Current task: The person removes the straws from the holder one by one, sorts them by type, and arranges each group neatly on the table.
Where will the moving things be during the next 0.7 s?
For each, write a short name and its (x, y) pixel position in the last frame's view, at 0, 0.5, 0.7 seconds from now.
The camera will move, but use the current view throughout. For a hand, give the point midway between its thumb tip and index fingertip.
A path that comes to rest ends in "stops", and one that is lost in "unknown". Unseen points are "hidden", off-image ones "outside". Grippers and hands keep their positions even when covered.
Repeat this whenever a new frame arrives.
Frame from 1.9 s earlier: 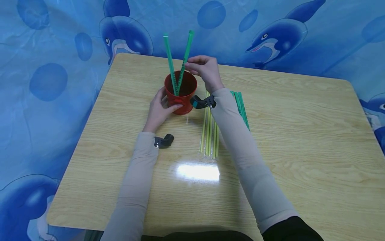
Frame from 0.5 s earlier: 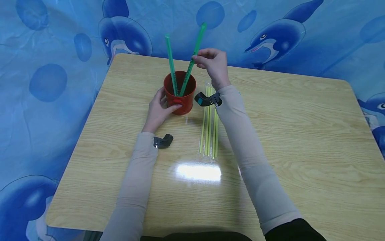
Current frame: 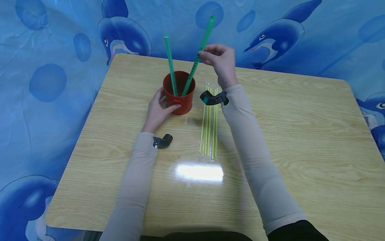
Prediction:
green wrapped straw: (197, 62) (205, 57) (209, 55)
right hand: (204, 50) (214, 45) (218, 44)

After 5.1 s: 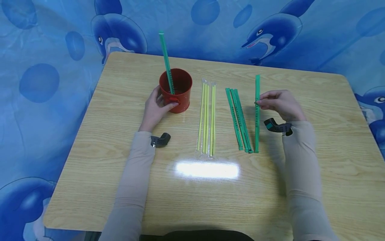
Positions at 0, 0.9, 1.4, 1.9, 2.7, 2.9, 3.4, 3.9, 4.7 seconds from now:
green wrapped straw: (257, 115) (248, 120) (247, 119) stops
right hand: (261, 100) (252, 104) (250, 104) (249, 105) (251, 101) (250, 98) (237, 89) (220, 83) (198, 73)

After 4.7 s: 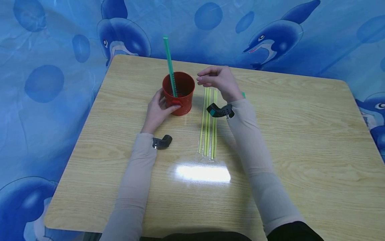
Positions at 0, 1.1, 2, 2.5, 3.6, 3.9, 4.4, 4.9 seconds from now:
green wrapped straw: (171, 72) (171, 72) (170, 73) (171, 72) (175, 64) (177, 61) (183, 56) (191, 53)
right hand: (201, 76) (178, 62) (171, 62) (172, 62) (176, 51) (179, 47) (187, 43) (197, 40)

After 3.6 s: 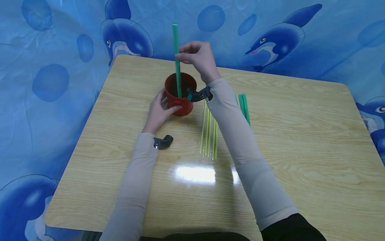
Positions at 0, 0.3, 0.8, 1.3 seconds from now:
green wrapped straw: (178, 66) (180, 62) (186, 57) (194, 55)
right hand: (179, 53) (182, 49) (190, 45) (200, 42)

